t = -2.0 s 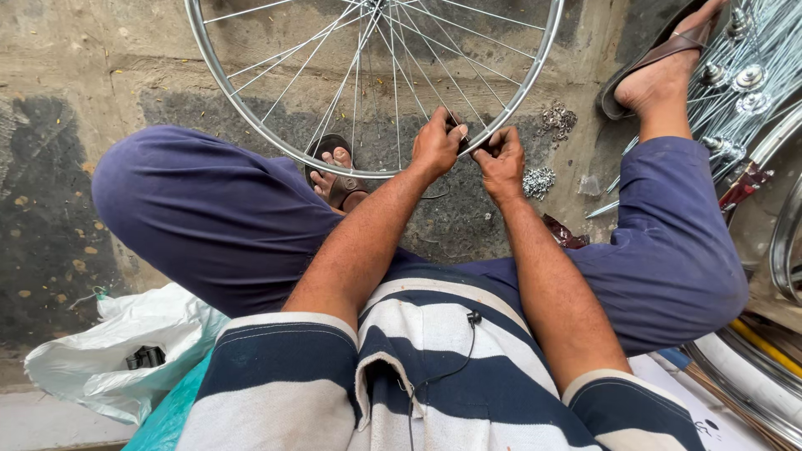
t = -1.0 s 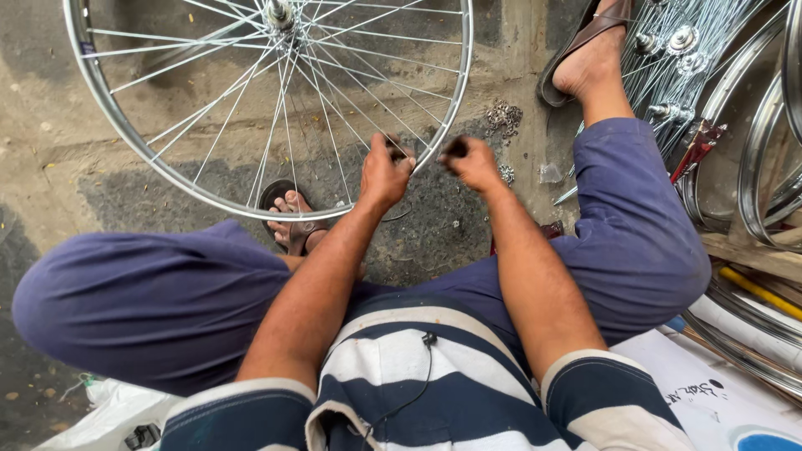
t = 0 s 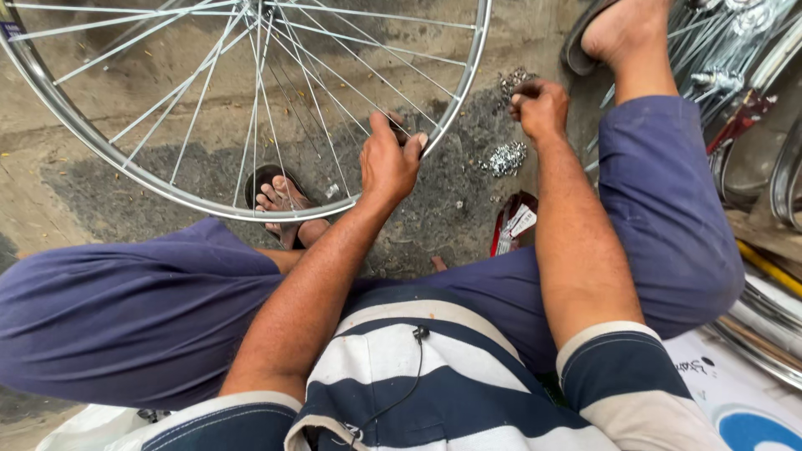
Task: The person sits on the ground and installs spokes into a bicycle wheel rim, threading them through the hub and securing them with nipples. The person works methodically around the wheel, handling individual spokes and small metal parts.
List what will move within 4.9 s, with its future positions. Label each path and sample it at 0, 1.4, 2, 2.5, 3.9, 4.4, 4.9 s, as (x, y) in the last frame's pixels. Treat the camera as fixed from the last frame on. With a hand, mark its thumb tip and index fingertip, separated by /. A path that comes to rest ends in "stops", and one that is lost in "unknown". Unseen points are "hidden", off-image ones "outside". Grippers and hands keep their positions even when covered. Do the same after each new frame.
spoked bicycle wheel: (251, 6) outside outside (297, 7) (299, 2) (276, 7) outside
small metal spoke nipple: hidden hidden (470, 115) (448, 144) hidden hidden hidden
left hand: (421, 139)/(395, 122) (423, 139)/(399, 120) (429, 137)/(416, 130) (441, 144)/(439, 135) (428, 144)/(399, 145) (411, 129)/(400, 127) (414, 118)/(398, 108)
right hand: (517, 97)/(516, 91) (515, 150)/(524, 148) (484, 109)/(483, 108) (449, 138)/(454, 137) (439, 155)/(442, 148) (431, 155)/(430, 146) (433, 149)/(447, 143)

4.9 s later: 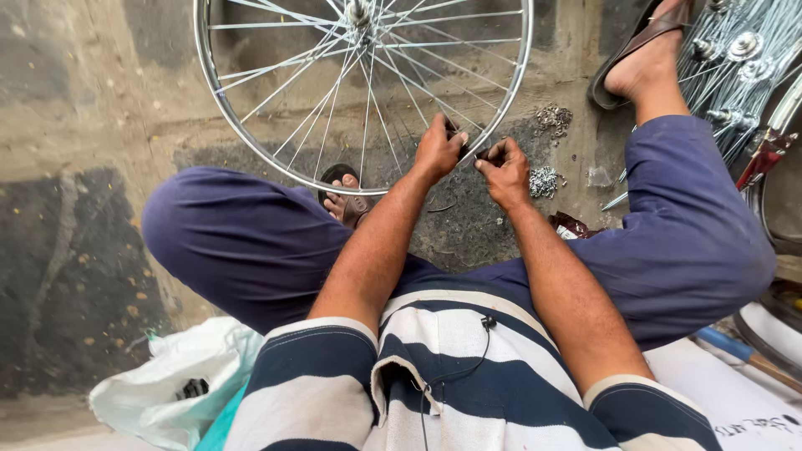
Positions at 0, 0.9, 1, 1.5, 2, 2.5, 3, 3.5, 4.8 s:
thin steel spoke: outside outside outside outside outside outside outside outside (354, 53)
left hand: (464, 136)/(450, 128) (472, 142)/(456, 126) (471, 142)/(451, 127) (471, 141)/(455, 126) (477, 142)/(457, 127) (475, 142)/(459, 127) (467, 119)/(443, 98) outside (390, 50)/(381, 57)
right hand: (478, 163)/(491, 158) (472, 153)/(473, 148) (473, 155)/(473, 147) (473, 156)/(476, 147) (475, 156)/(479, 146) (475, 156)/(478, 146) (492, 138)/(488, 141) (489, 132)/(497, 136) (493, 114)/(502, 111)

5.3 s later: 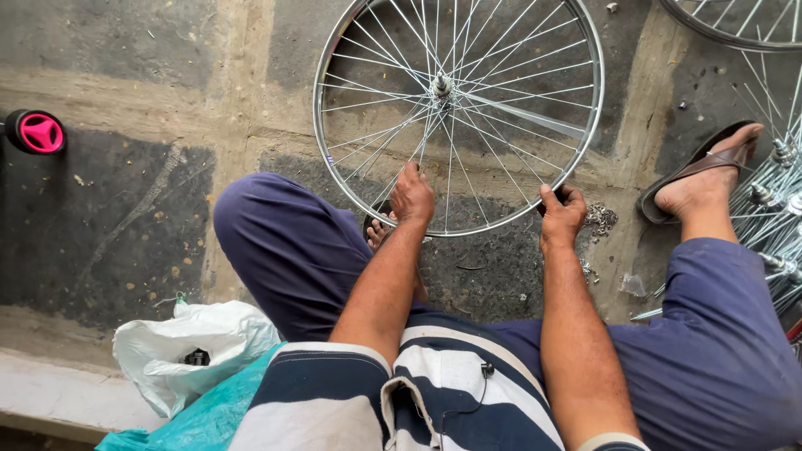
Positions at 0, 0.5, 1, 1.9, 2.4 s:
thin steel spoke: (425, 140) (438, 148) (460, 141) (455, 135) (459, 130)
left hand: (424, 175)/(416, 168) (443, 177)/(429, 184) (486, 197)/(480, 192) (486, 190)/(480, 188) (488, 172)/(486, 176)
right hand: (544, 186)/(554, 185) (538, 191)/(561, 185) (499, 94)/(475, 60) (477, 49)/(449, 48) (520, 113)/(526, 111)

